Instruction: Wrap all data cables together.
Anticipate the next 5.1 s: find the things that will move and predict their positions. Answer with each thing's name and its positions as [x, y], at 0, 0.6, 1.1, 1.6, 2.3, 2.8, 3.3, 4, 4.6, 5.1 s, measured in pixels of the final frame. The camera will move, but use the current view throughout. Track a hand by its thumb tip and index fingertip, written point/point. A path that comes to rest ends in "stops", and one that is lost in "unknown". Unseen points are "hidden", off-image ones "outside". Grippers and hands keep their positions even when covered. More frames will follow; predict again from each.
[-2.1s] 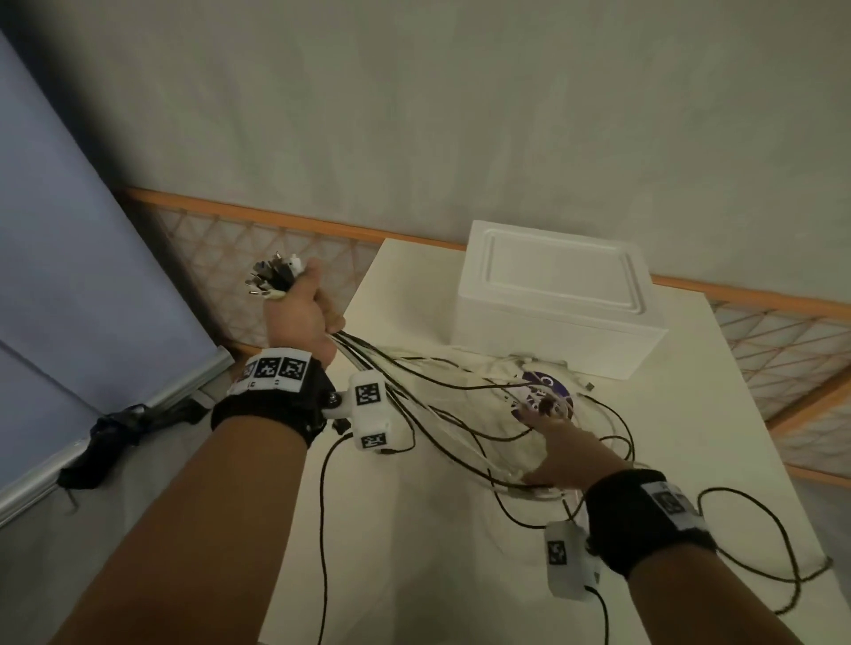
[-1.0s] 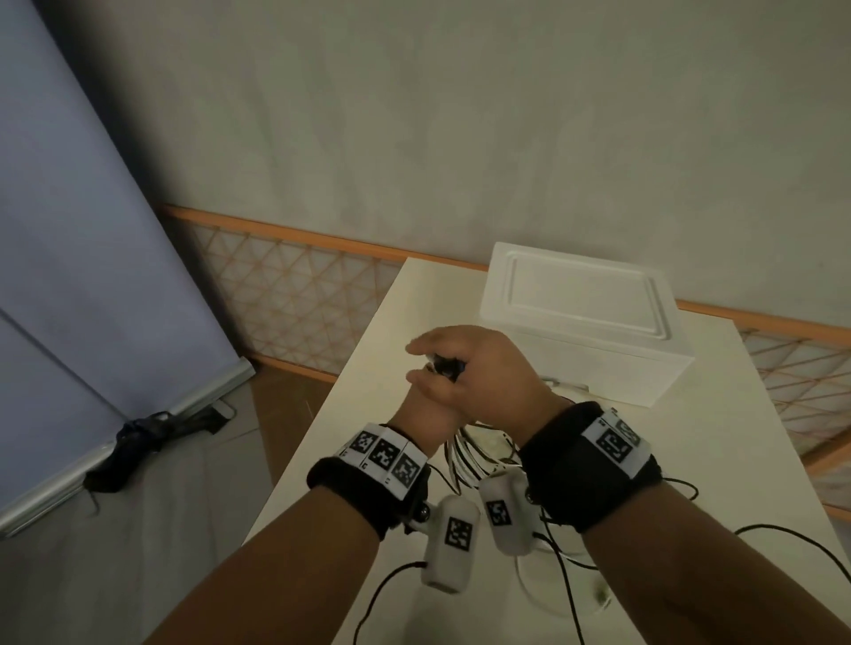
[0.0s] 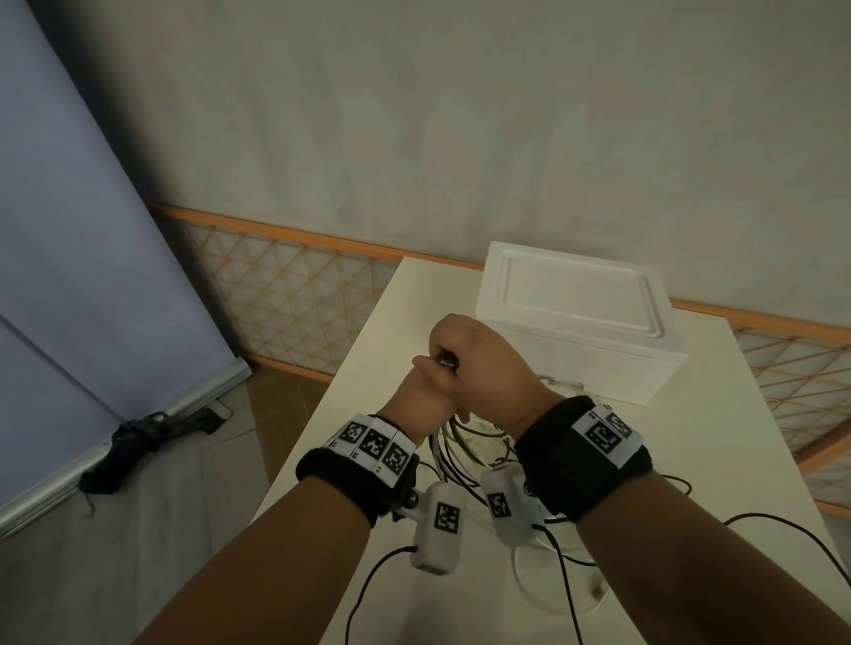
bundle of black and white data cables: [456, 452] [462, 457] [463, 448] [452, 414] [472, 447] [436, 389] [432, 379] [648, 480] [654, 486] [661, 482]
left hand: [457, 381]/[466, 409] [468, 366]/[475, 388] [463, 345]/[453, 353] [450, 337]/[434, 357] [429, 349]/[439, 371] [435, 369]/[421, 338] [427, 327]/[456, 353] [436, 337]/[459, 347] [434, 343]/[448, 363] [441, 343]/[449, 360]
right hand: [418, 359]/[437, 362] [412, 353]/[406, 322] [414, 408]/[421, 344] [449, 432]/[449, 414] [492, 471]/[492, 383] [430, 400]/[439, 401] [425, 405]/[433, 402] [443, 391]/[442, 394] [443, 377]/[449, 395] [445, 384]/[453, 403]

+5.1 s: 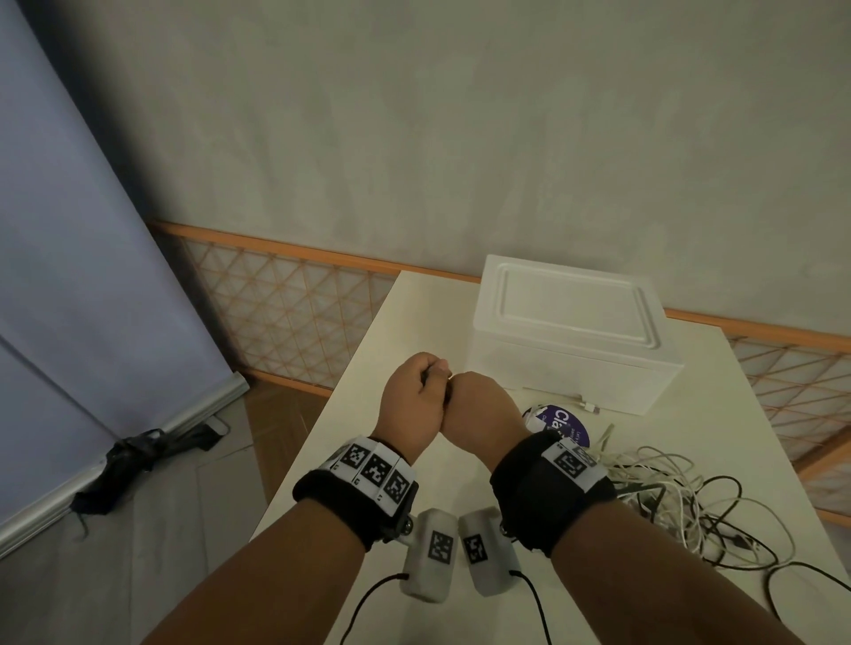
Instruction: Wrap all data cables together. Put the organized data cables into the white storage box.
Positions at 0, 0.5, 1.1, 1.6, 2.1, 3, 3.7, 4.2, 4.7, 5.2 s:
bundle of black and white data cables: [661, 495] [662, 495] [658, 505] [449, 381] [437, 381] [470, 482] [461, 475] [452, 463] [437, 414] [492, 448]
left hand: [439, 357]/[448, 374] [449, 353]/[438, 383] [434, 368]/[430, 394] [457, 392]/[451, 385] [488, 379]/[486, 392] [465, 397]/[485, 411] [479, 423]/[479, 415] [454, 379]/[462, 386] [425, 346]/[439, 376] [424, 351]/[420, 381]
right hand: [444, 398]/[452, 417] [447, 400]/[448, 406] [448, 406]/[444, 415] [461, 397]/[472, 405] [460, 424]/[451, 415] [415, 382]/[419, 397] [416, 355]/[419, 376] [421, 332]/[452, 293] [418, 424]/[432, 434] [538, 468]/[545, 473]

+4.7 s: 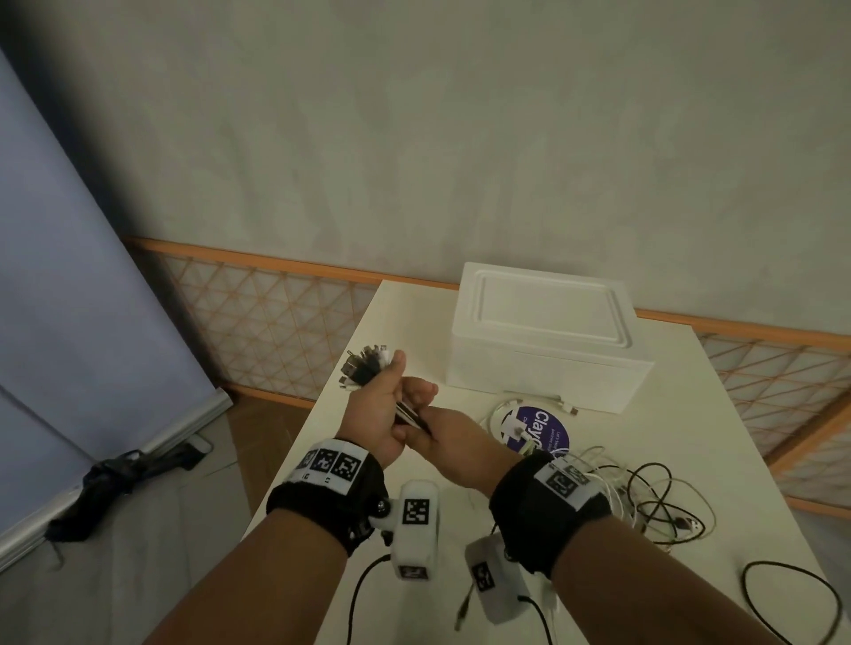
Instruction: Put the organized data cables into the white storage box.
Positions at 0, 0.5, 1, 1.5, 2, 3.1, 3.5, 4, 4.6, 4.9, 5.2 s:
bundle of black and white data cables: [415, 419] [471, 449] [436, 427] [443, 410] [472, 411] [479, 393] [484, 384] [484, 487] [448, 423] [427, 400] [429, 398]
left hand: [402, 353]/[416, 381] [402, 358]/[398, 387] [415, 354]/[445, 374] [419, 393]/[385, 337] [456, 415]/[455, 421] [484, 440]/[480, 403] [484, 415]/[463, 421] [451, 426]/[446, 436] [435, 434]/[443, 413] [410, 343]/[444, 366] [409, 345]/[449, 369]
right hand: [397, 430]/[411, 439] [516, 468]/[523, 472] [419, 449]/[425, 412] [459, 423]/[471, 426] [485, 429]/[492, 423] [475, 399]/[485, 400] [478, 388]/[487, 387] [468, 443]/[459, 382] [447, 420]/[450, 419] [421, 402]/[431, 391] [433, 403]/[435, 399]

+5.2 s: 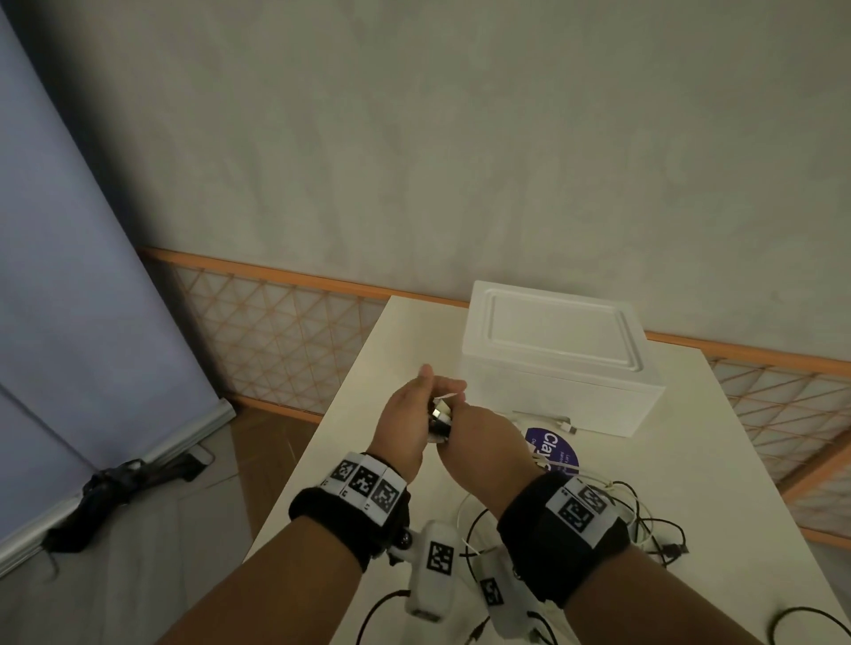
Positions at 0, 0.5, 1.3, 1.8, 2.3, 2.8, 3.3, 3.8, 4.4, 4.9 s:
bundle of black and white data cables: [441, 419] [438, 421] [442, 424] [480, 515] [467, 440] [494, 444] [511, 412] [515, 431] [485, 450] [482, 452]
left hand: [423, 365]/[464, 391] [445, 383]/[463, 378] [451, 361]/[468, 370] [437, 380]/[444, 400] [405, 392]/[411, 402] [498, 490]/[512, 406] [504, 441]/[499, 423] [568, 456]/[542, 484] [491, 414]/[528, 368] [453, 440]/[498, 397]
right hand: [446, 424]/[447, 419] [446, 426]/[443, 414] [446, 415]/[444, 414] [457, 412]/[449, 408] [457, 459]/[482, 464] [470, 455]/[463, 456] [516, 425]/[517, 422] [507, 408]/[507, 401] unknown

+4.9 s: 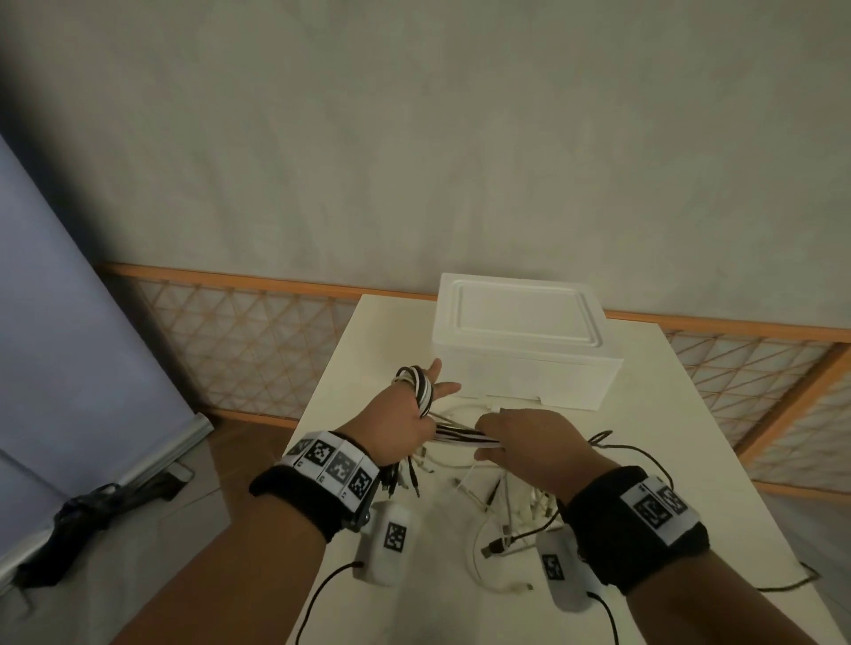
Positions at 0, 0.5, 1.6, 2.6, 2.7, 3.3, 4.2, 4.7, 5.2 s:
bundle of black and white data cables: [452, 431] [480, 433] [476, 407] [435, 395] [431, 390] [413, 363] [372, 338] [440, 398] [428, 412]
left hand: [424, 421]/[464, 378] [496, 441]/[472, 428] [465, 413]/[460, 404] [421, 393]/[406, 393] [417, 384]/[402, 385] [390, 355]/[376, 356] [330, 332]/[311, 334] [423, 399]/[418, 390] [396, 402]/[390, 395]
right hand: [472, 448]/[476, 430] [487, 426]/[485, 418] [502, 406]/[504, 381] [484, 419]/[478, 420] [483, 450]/[478, 460] [479, 441]/[476, 427] [561, 471]/[574, 474] [475, 418]/[478, 357] [533, 449]/[529, 430]

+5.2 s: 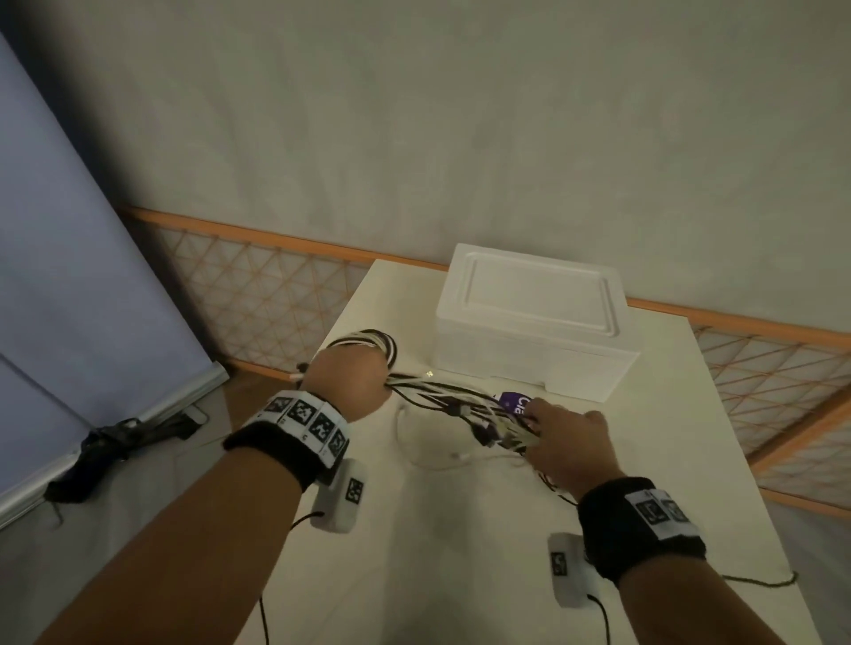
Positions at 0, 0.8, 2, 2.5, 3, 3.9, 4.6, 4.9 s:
bundle of black and white data cables: [419, 388] [422, 393] [467, 432] [466, 440] [457, 425] [456, 412] [432, 390] [429, 392]
left hand: [385, 376]/[379, 368] [409, 390]/[403, 381] [511, 458]/[481, 475] [515, 460]/[534, 466] [488, 396]/[508, 358] [490, 409]/[519, 376] [463, 389]/[457, 376] [443, 392]/[431, 407]
right hand: [525, 438]/[524, 418] [445, 438]/[462, 354] [459, 384]/[472, 392] [449, 395]/[460, 400] [453, 445]/[445, 401] [444, 426]/[443, 385] [453, 452]/[458, 452] [470, 437]/[467, 433]

